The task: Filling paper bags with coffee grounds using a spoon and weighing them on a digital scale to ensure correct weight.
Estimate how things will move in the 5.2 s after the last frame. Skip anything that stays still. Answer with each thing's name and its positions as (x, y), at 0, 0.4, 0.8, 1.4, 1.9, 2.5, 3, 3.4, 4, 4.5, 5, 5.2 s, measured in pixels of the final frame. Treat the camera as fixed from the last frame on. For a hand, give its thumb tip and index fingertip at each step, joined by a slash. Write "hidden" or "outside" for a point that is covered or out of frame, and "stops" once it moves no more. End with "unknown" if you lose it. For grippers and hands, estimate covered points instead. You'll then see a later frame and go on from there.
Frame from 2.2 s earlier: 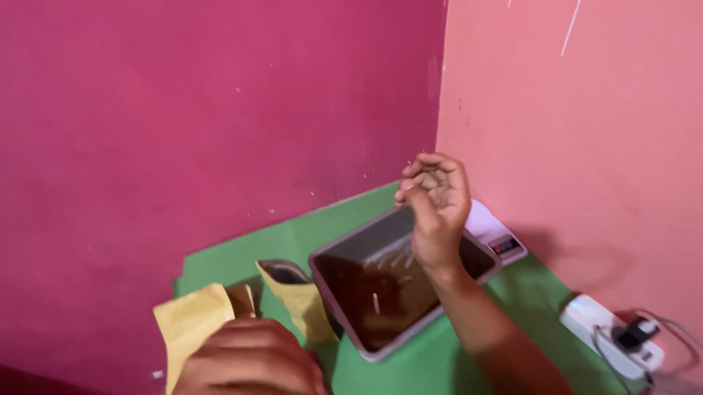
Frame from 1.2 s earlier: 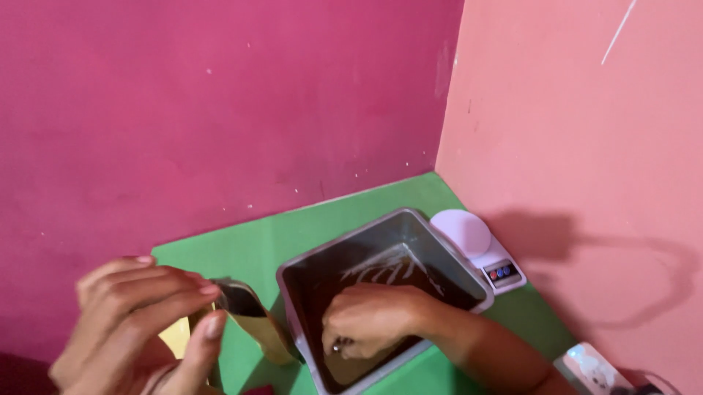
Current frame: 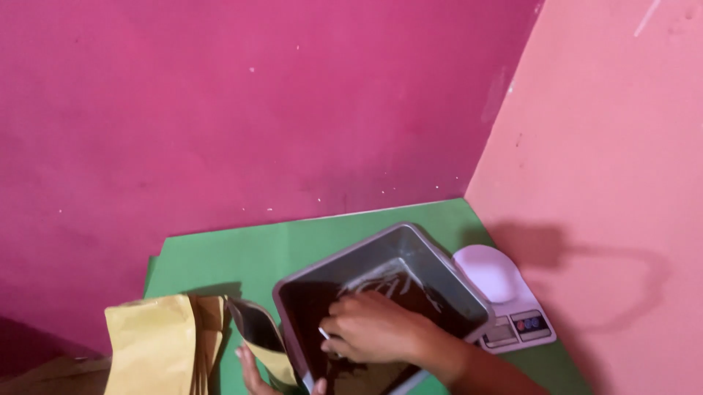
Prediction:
open yellow paper pouch: (264, 345) (257, 313) (277, 319) (274, 324) (260, 337) (275, 306) (275, 296) (278, 295) (283, 322) (302, 306) (317, 313) (319, 318)
white plastic spoon: (325, 335) (320, 296) (374, 320) (381, 315) (378, 318) (364, 316) (368, 319) (372, 318) (381, 299) (380, 302) (395, 267) (401, 263)
left hand: (319, 368)/(243, 355) (321, 343)/(232, 324) (329, 336)/(229, 319) (325, 351)/(251, 312) (310, 365)/(230, 322) (325, 333)/(247, 293) (303, 322)/(240, 287) (325, 332)/(250, 282) (314, 350)/(257, 311) (317, 343)/(281, 297) (327, 358)/(293, 305) (321, 356)/(297, 313)
right hand: (324, 346)/(336, 333) (324, 312)/(338, 311) (370, 310)/(370, 310) (384, 303)/(377, 302) (381, 306)/(375, 307) (366, 312)/(358, 317) (370, 311)/(369, 316) (373, 310)/(371, 313) (383, 294)/(377, 294) (379, 301)/(372, 300) (411, 260)/(406, 258) (418, 255)/(414, 253)

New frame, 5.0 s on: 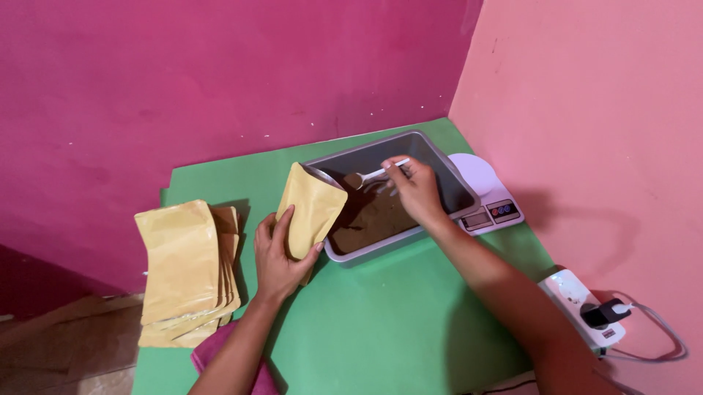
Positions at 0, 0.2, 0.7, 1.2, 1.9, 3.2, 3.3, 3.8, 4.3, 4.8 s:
white plastic spoon: (376, 173) (380, 168) (371, 172) (382, 159) (367, 192) (390, 179) (390, 178) (371, 196) (374, 191) (372, 196)
left hand: (323, 248)/(292, 208) (318, 246)/(296, 212) (321, 250)/(299, 216) (306, 254)/(288, 216) (317, 239)/(284, 206) stops
right hand: (389, 166)/(384, 166) (393, 159)/(390, 160) (388, 166)/(385, 163) (397, 155)/(390, 151) (370, 189)/(365, 187) (391, 180)/(387, 177) (391, 180)/(388, 177) (372, 189)/(365, 187) (377, 191)/(374, 192) (372, 191)/(367, 194)

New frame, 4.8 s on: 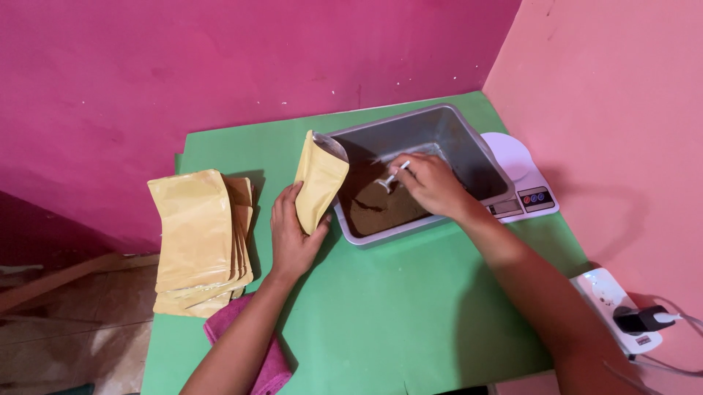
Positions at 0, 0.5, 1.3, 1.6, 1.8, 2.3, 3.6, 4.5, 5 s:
white plastic spoon: (394, 176) (385, 176) (387, 176) (384, 170) (383, 177) (390, 170) (393, 175) (393, 176) (400, 156)
right hand: (395, 169)/(390, 172) (392, 166)/(385, 169) (388, 177)/(382, 175) (390, 167)/(384, 167) (389, 170)/(384, 171) (396, 164)/(391, 165) (398, 173)/(392, 171) (396, 174)/(390, 174) (413, 147)/(409, 148)

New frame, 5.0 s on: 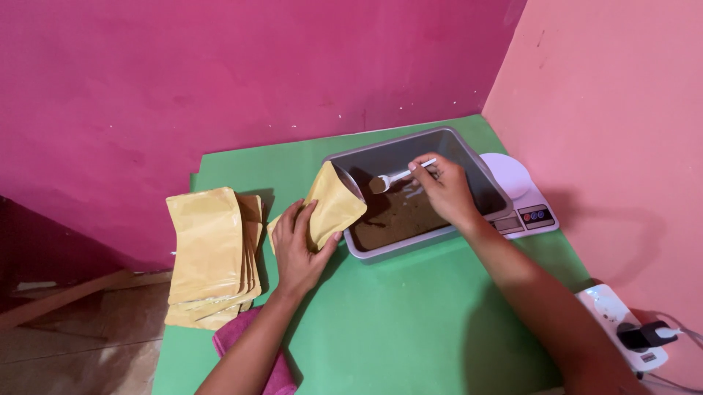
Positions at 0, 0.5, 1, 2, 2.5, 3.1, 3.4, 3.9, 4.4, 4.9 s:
open yellow paper pouch: (328, 206) (331, 206) (329, 205) (315, 195) (323, 197) (324, 201) (328, 204) stops
white plastic spoon: (401, 176) (404, 161) (391, 174) (385, 198) (386, 203) (386, 202) (388, 202) (395, 198) (396, 202) (397, 196)
left hand: (340, 235)/(316, 202) (342, 233)/(318, 202) (343, 234)/(315, 200) (323, 240)/(293, 203) (310, 246)/(302, 206) (324, 251)/(303, 216) (328, 246)/(307, 221) (302, 224)/(310, 218) (327, 251)/(311, 216) (331, 251)/(313, 215)
right hand: (413, 167)/(410, 168) (424, 153)/(421, 151) (408, 170)/(401, 168) (386, 194)/(386, 193) (386, 199)/(386, 196) (385, 198)/(383, 197) (385, 198)/(384, 197) (393, 190)/(387, 184) stops

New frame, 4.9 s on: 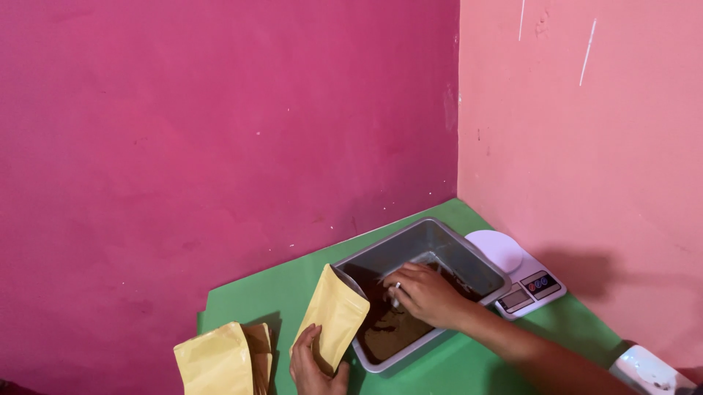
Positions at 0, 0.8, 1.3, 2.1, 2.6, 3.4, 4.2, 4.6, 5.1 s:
open yellow paper pouch: (333, 316) (332, 316) (333, 315) (334, 315) (336, 316) (336, 312) (342, 318) (345, 322) (344, 328)
white plastic spoon: (395, 293) (395, 293) (397, 293) (393, 292) (396, 297) (392, 303) (401, 275) (406, 258) (374, 302)
left hand: (343, 367)/(318, 330) (343, 367)/(319, 331) (345, 367)/(321, 330) (342, 368)/(322, 330) (344, 367)/(320, 331) (341, 371)/(322, 331) (351, 362)/(315, 326) (358, 367)/(322, 328) (366, 373)/(323, 330)
right hand: (392, 289)/(385, 287) (392, 289)/(387, 286) (393, 290)/(388, 287) (390, 290)/(386, 288) (392, 293)/(389, 296) (393, 300)/(391, 302) (407, 269)/(402, 266) (419, 249)/(415, 244) (373, 305)/(364, 301)

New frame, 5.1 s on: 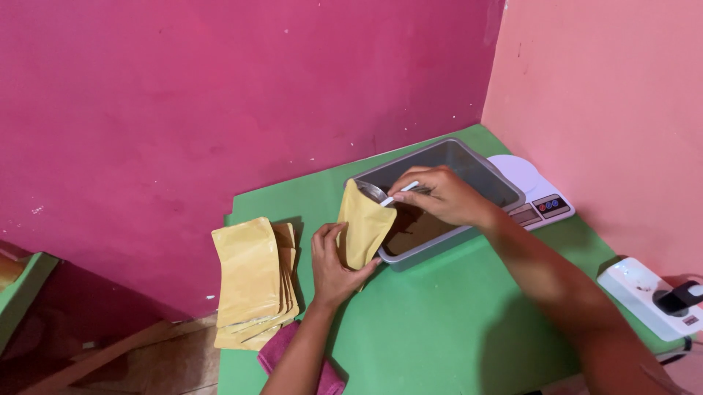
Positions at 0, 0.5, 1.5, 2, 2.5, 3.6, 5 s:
open yellow paper pouch: (364, 224) (358, 223) (353, 215) (350, 215) (335, 214) (327, 216) (339, 214)
white plastic spoon: (398, 194) (390, 191) (406, 194) (403, 203) (390, 222) (385, 206) (391, 200)
left hand: (380, 261)/(345, 224) (358, 258)/(337, 220) (372, 251)/(334, 217) (371, 248)/(333, 218) (360, 241)/(324, 220) (353, 239)/(317, 221) (349, 251)/(327, 214)
right hand: (396, 197)/(388, 194) (393, 188)/(387, 185) (407, 193)/(403, 191) (405, 198)/(406, 199) (393, 217)/(396, 219) (382, 207)/(387, 202) (388, 204)/(390, 201)

